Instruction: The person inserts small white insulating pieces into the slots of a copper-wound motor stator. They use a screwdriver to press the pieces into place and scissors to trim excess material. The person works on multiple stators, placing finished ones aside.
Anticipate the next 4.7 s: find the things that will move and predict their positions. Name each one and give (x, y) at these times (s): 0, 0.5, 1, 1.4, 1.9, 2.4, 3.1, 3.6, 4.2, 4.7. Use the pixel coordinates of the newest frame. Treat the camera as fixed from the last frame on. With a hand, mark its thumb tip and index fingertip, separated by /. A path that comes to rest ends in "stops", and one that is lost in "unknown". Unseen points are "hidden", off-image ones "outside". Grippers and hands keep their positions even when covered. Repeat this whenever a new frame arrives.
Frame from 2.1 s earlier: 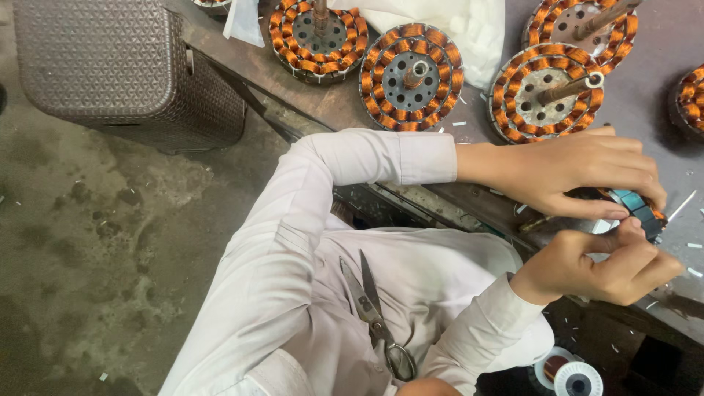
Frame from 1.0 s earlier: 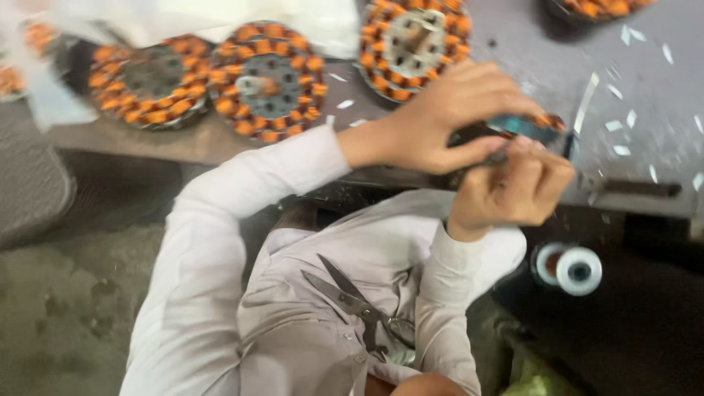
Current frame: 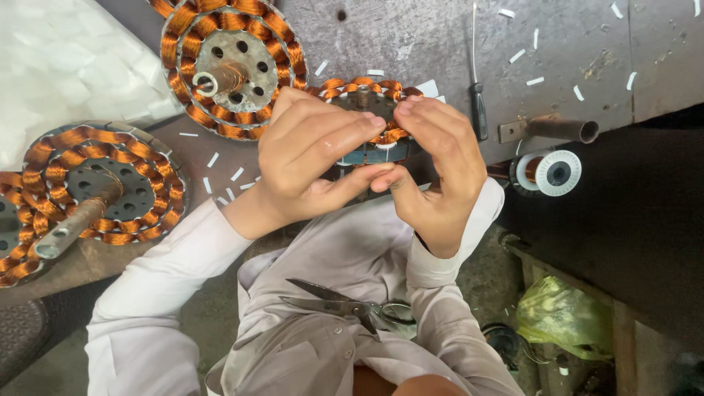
copper-wound motor stator: (366, 123) (363, 122) (363, 130) (412, 114) (400, 134) (389, 153) (372, 132) (355, 128) (321, 129) (319, 134)
black-handled screwdriver: (476, 85) (476, 85) (476, 85) (476, 85) (476, 85) (476, 85) (486, 90) (515, 286) (437, 198) (427, 169)
small white insulating piece: (386, 147) (383, 148) (382, 154) (385, 157) (387, 161) (390, 165) (379, 147) (371, 150) (355, 148) (342, 147)
left hand: (388, 167)/(374, 125) (387, 172)/(372, 124) (371, 176)/(377, 142) (355, 189)/(358, 172) (366, 164)/(362, 152) (357, 171)/(357, 154) (374, 178)/(359, 136) (369, 177)/(354, 129) (343, 179)/(324, 130) (341, 176)/(325, 133)
right hand: (363, 165)/(404, 111) (355, 172)/(399, 111) (362, 169)/(392, 119) (382, 169)/(405, 125) (384, 176)/(407, 142) (382, 168)/(403, 123) (483, 101)/(496, 107) (539, 376)/(549, 305) (419, 238)/(470, 208) (389, 234)/(453, 181)

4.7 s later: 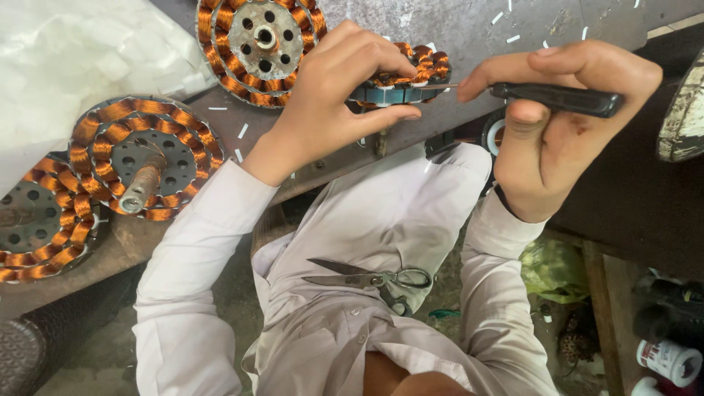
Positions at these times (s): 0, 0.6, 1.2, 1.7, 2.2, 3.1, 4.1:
copper-wound motor stator: (394, 77) (398, 76) (398, 77) (399, 80) (398, 82) (424, 80) (408, 66)
black-handled screwdriver: (502, 90) (447, 142) (485, 119) (490, 124) (559, 138) (557, 118) (454, 116)
left hand: (412, 117)/(403, 73) (414, 117)/(405, 73) (416, 114)/(406, 71) (418, 119)/(408, 76) (420, 76)/(417, 64) (428, 66)/(423, 64) (427, 102)/(423, 61)
right hand: (518, 121)/(556, 76) (430, 151)/(459, 128) (468, 137)/(496, 112) (472, 144)/(514, 114) (607, 171)/(612, 139) (612, 135)/(612, 115) (418, 99)/(436, 58)

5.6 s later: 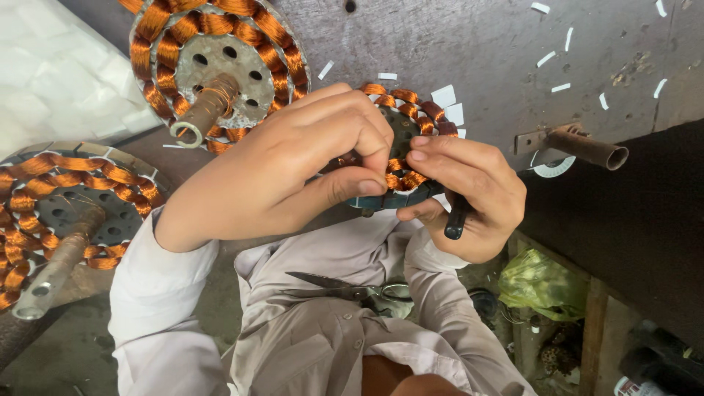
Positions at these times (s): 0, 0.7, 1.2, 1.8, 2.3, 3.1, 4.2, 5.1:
copper-wound motor stator: (391, 148) (396, 145) (411, 141) (419, 144) (399, 144) (381, 145) (392, 161) (395, 160)
black-handled screwdriver: (459, 207) (457, 206) (531, 221) (488, 251) (474, 259) (535, 259) (541, 243) (534, 262)
left hand: (384, 192)/(363, 175) (403, 193)/(389, 174) (403, 201)/(425, 170) (410, 201)/(415, 151) (405, 214)/(405, 171) (400, 209)/(388, 173) (400, 209)/(400, 172) (404, 212)/(405, 164)
right hand: (391, 206)/(422, 158) (386, 208)/(424, 152) (561, 249)/(503, 171) (416, 201)/(443, 192) (420, 206)/(429, 199) (625, 337)/(557, 253) (652, 352)/(608, 227) (630, 370)/(592, 262)

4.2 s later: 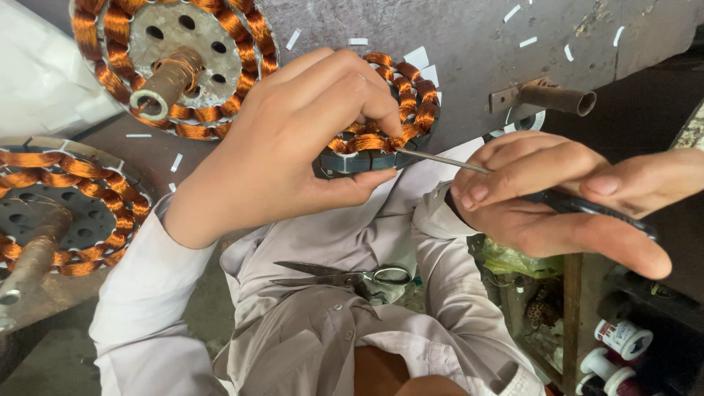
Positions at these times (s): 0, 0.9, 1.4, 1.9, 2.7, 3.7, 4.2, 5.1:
copper-wound motor stator: (374, 117) (377, 114) (378, 114) (378, 114) (376, 115) (381, 117) (385, 116) (417, 145)
black-handled screwdriver: (533, 191) (528, 210) (531, 213) (523, 219) (537, 182) (528, 213) (472, 185) (610, 247)
left hand: (387, 170)/(383, 126) (391, 173)/(388, 116) (392, 173)/(386, 119) (388, 174)/(390, 124) (391, 174)/(383, 128) (403, 184)/(393, 136) (404, 173)/(391, 133) (397, 151)/(404, 136)
right hand: (648, 288)/(602, 163) (629, 306)/(587, 201) (631, 309)/(589, 202) (616, 321)/(557, 211) (628, 245)/(665, 164) (650, 344)/(571, 227) (387, 190)/(415, 114) (617, 273)/(555, 166)

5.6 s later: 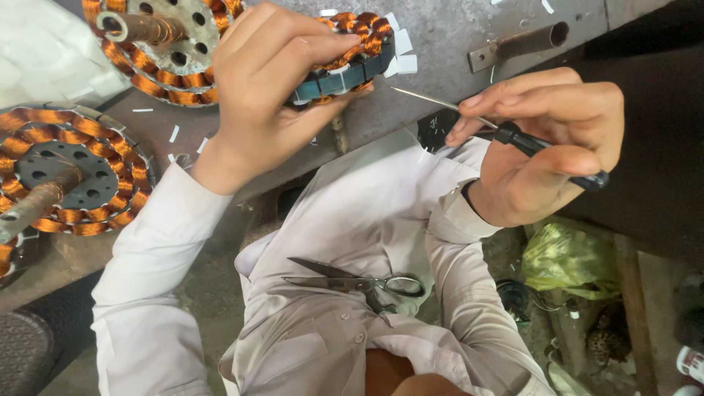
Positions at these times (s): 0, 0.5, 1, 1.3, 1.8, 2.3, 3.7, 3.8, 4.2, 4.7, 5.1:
copper-wound motor stator: (330, 59) (326, 60) (333, 72) (328, 68) (329, 68) (328, 68) (332, 69) (334, 67) (327, 73) (317, 72) (306, 74)
black-handled screwdriver: (502, 131) (468, 147) (432, 156) (437, 144) (439, 125) (464, 150) (465, 137) (463, 133) (407, 155) (471, 58) (429, 18)
left hand: (360, 86)/(344, 47) (354, 100)/(329, 48) (346, 131)/(335, 68) (343, 117)/(332, 67) (341, 108)/(337, 68) (339, 102)/(343, 63) (349, 106)/(339, 70) (350, 107)/(336, 70) (346, 112)/(326, 73) (343, 109)/(345, 59) (337, 111)/(343, 75)
right hand: (579, 180)/(507, 107) (506, 200)/(478, 123) (402, 153)/(424, 134) (412, 133)/(422, 120) (422, 115)/(426, 106) (457, 142)/(463, 136) (455, 117)/(465, 126) (451, 117)/(461, 126) (416, 152)/(411, 158) (456, 36)/(461, 41) (408, 97)/(398, 79)

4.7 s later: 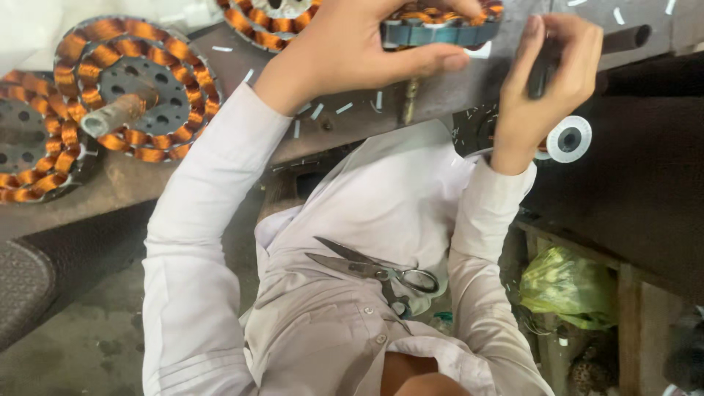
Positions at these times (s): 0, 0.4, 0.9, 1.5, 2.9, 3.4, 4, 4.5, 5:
copper-wound motor stator: (435, 22) (427, 20) (426, 17) (447, 28) (458, 29) (461, 22) (461, 30) (452, 28) (447, 27)
black-handled screwdriver: (543, 53) (508, 12) stops
small white insulating piece: hidden hidden hidden (508, 74) (474, 71) (478, 58) (470, 69) (463, 63) (460, 57)
left hand: (451, 61)/(464, 14) (456, 57)/(462, 27) (452, 44)/(466, 12) (440, 68)/(469, 25) (446, 68)/(460, 26) (445, 61)/(465, 27) (452, 68)/(463, 57) (443, 75)/(454, 59) (432, 72)/(450, 54)
right hand: (543, 25)/(547, 30) (494, 71)/(499, 47) (320, 162)/(295, 129) (504, 75)/(519, 76) (480, 67)/(494, 69) (483, 69)/(494, 65) (475, 82)/(489, 76) (465, 80)/(475, 70) (462, 81)/(467, 62)

